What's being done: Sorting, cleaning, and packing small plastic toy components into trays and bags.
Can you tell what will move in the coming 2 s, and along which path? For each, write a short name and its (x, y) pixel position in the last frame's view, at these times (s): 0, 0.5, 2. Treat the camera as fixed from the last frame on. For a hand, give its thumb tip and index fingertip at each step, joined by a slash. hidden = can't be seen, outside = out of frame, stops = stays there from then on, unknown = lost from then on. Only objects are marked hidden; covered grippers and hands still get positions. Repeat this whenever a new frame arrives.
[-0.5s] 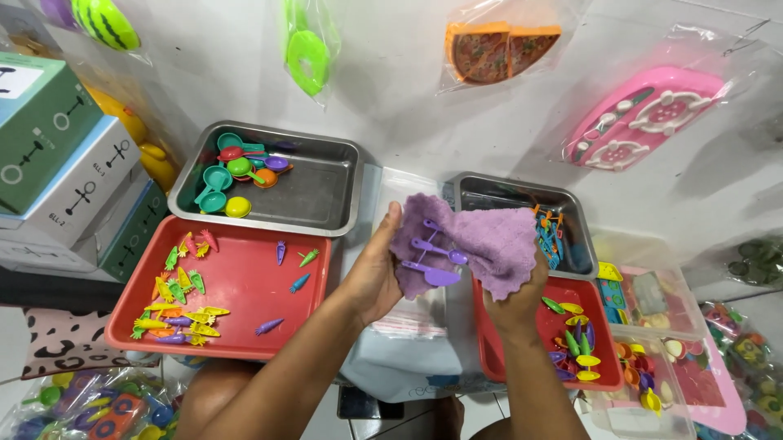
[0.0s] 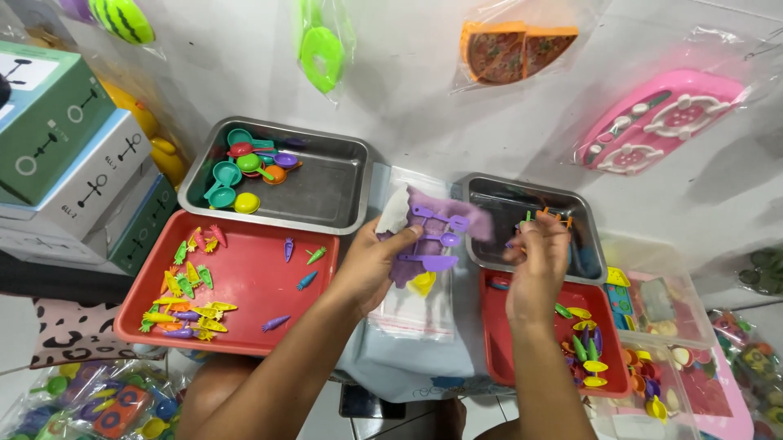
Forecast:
purple cleaning cloth: (428, 222) (390, 199) (436, 245)
purple toy cutlery set: (433, 240) (459, 222) (561, 358)
left hand: (424, 229)/(422, 220) (369, 181)/(380, 193) (379, 249)/(415, 235)
right hand: (521, 229)/(523, 212) (476, 225)/(480, 219) (598, 311)/(598, 308)

